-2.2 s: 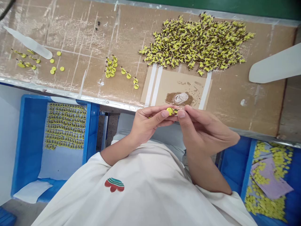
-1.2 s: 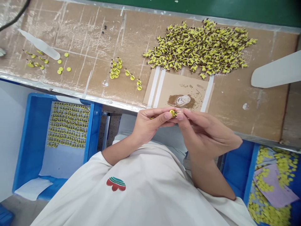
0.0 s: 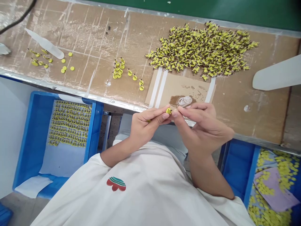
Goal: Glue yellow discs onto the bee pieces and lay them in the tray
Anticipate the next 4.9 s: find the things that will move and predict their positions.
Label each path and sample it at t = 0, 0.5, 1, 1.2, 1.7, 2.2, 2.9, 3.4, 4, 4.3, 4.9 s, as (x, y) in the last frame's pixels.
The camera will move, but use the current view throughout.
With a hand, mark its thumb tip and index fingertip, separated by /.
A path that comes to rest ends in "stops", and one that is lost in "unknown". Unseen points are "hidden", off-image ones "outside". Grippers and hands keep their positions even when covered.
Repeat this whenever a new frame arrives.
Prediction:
yellow disc: (168, 111) (165, 111) (147, 109) (138, 109) (129, 107) (131, 105) (142, 93) stops
yellow and brown bee piece: (170, 112) (166, 111) (149, 109) (139, 109) (130, 107) (132, 105) (143, 92) stops
yellow disc: hidden hidden hidden hidden hidden hidden (115, 115) (116, 115) (118, 115) (129, 118) (142, 117)
yellow disc: hidden hidden hidden hidden hidden hidden (113, 112) (115, 112) (116, 112) (127, 115) (140, 116)
left hand: (170, 116)/(169, 106) (166, 113)/(164, 106) (147, 113)/(146, 104) (136, 112)/(136, 105) (126, 109)/(126, 102) (129, 108)/(128, 102) (107, 99)/(118, 94) (110, 99)/(119, 96) (112, 100)/(121, 97) (123, 101)/(134, 98) (139, 103)/(149, 101)
right hand: (173, 115)/(180, 109) (170, 112)/(174, 107) (152, 110)/(154, 105) (141, 110)/(141, 105) (131, 107)/(131, 100) (133, 105)/(133, 101) (144, 93)/(144, 92) (142, 94)/(142, 93) (141, 98)/(144, 94) (135, 122)/(135, 116) (148, 121)/(147, 119)

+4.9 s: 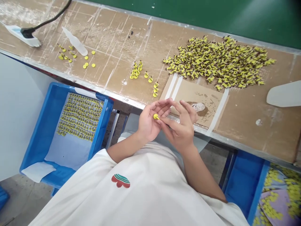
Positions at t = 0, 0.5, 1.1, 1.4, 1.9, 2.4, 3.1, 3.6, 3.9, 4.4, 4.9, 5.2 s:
yellow disc: (156, 117) (178, 122) (168, 108) (169, 108) (171, 108) (175, 105) (180, 102) stops
yellow and brown bee piece: hidden hidden hidden (216, 85) (220, 84) (223, 94) (206, 105) (205, 106) (205, 106) (211, 106) (205, 107) (203, 107)
yellow disc: (155, 116) (162, 124) hidden hidden hidden hidden hidden hidden hidden hidden hidden hidden
left hand: (156, 103)/(166, 102) (179, 122)/(183, 117) (169, 110)/(167, 104) (169, 109)/(167, 104) (172, 109)/(170, 104) (175, 106)/(173, 101) (182, 104)/(180, 99) stops
right hand: (161, 121)/(161, 119) (180, 124)/(175, 129) (221, 93)/(224, 90) (218, 87)/(219, 84) (225, 87)/(221, 86) (226, 93)/(229, 91) (209, 107)/(211, 106) (209, 107)/(210, 107) (209, 106)/(209, 107) (214, 106)/(216, 105) (208, 107)/(211, 106) (206, 107)/(209, 105)

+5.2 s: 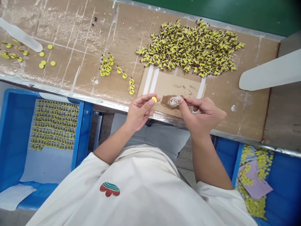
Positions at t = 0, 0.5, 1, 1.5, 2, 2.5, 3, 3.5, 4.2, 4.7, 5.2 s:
yellow disc: (154, 99) (154, 100) (155, 102) (162, 107) (166, 112) (167, 113) (167, 113) (168, 114) (168, 115) (166, 115) (163, 114)
yellow and brown bee piece: (179, 100) (186, 100) (214, 99) (201, 108) (174, 111) (174, 113) (174, 113) (172, 115) (171, 117) (169, 116) (165, 114)
left hand: (155, 100)/(156, 94) (154, 101)/(155, 95) (156, 104)/(155, 98) (161, 109)/(161, 101) (165, 112)/(169, 107) (165, 113)/(170, 108) (166, 113)/(170, 108) (166, 113)/(170, 109) (167, 114)/(170, 111) (166, 114)/(169, 111) (162, 113)/(165, 109)
right hand: (182, 100)/(185, 99) (190, 97)/(195, 95) (217, 96)/(218, 99) (206, 105)/(209, 103) (178, 112)/(185, 108) (178, 114)/(184, 110) (178, 114)/(183, 110) (177, 116)/(182, 111) (174, 118)/(180, 116) (172, 118)/(178, 115) (167, 117)/(173, 112)

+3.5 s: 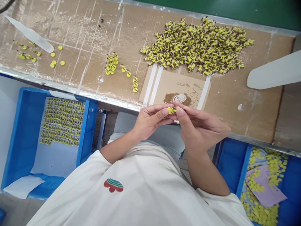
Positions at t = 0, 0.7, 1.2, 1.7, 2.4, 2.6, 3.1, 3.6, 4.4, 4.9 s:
yellow disc: (170, 110) (170, 112) (168, 112) (165, 111) (173, 111) (171, 110) (167, 110) (160, 110) (144, 108) (124, 99)
yellow and brown bee piece: (174, 110) (173, 113) (171, 113) (167, 111) (175, 110) (173, 110) (169, 111) (163, 110) (145, 107) (126, 98)
left hand: (168, 109)/(172, 106) (169, 110)/(172, 107) (168, 110)/(171, 107) (164, 110)/(167, 106) (172, 113)/(173, 106) (171, 112)/(171, 106) (168, 113)/(167, 105) (163, 113)/(161, 104) (147, 112)/(146, 104) (129, 102)/(131, 95)
right hand: (179, 111)/(184, 107) (176, 114)/(182, 111) (174, 114)/(180, 110) (170, 113)/(175, 108) (176, 110)/(182, 109) (174, 109)/(179, 108) (172, 110)/(176, 107) (166, 108)/(171, 105) (150, 106)/(152, 103) (133, 95)/(136, 91)

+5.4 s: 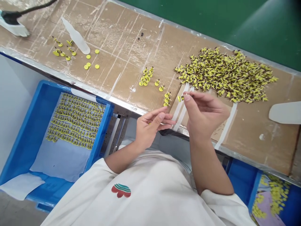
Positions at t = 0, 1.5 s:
yellow disc: (179, 99) (175, 88)
yellow and brown bee piece: (182, 97) (177, 86)
left hand: (165, 114)/(167, 108) (157, 100)/(173, 102)
right hand: (185, 97)/(189, 93) (161, 126)/(161, 121)

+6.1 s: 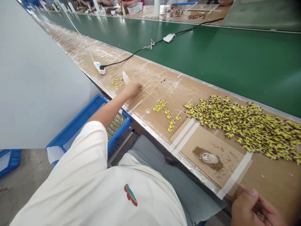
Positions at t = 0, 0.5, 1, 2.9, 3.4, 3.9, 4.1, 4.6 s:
bunch of bees on yellow discs: (159, 105) (159, 105) (159, 105) (157, 104) (141, 119) (121, 146) (118, 150) (112, 150)

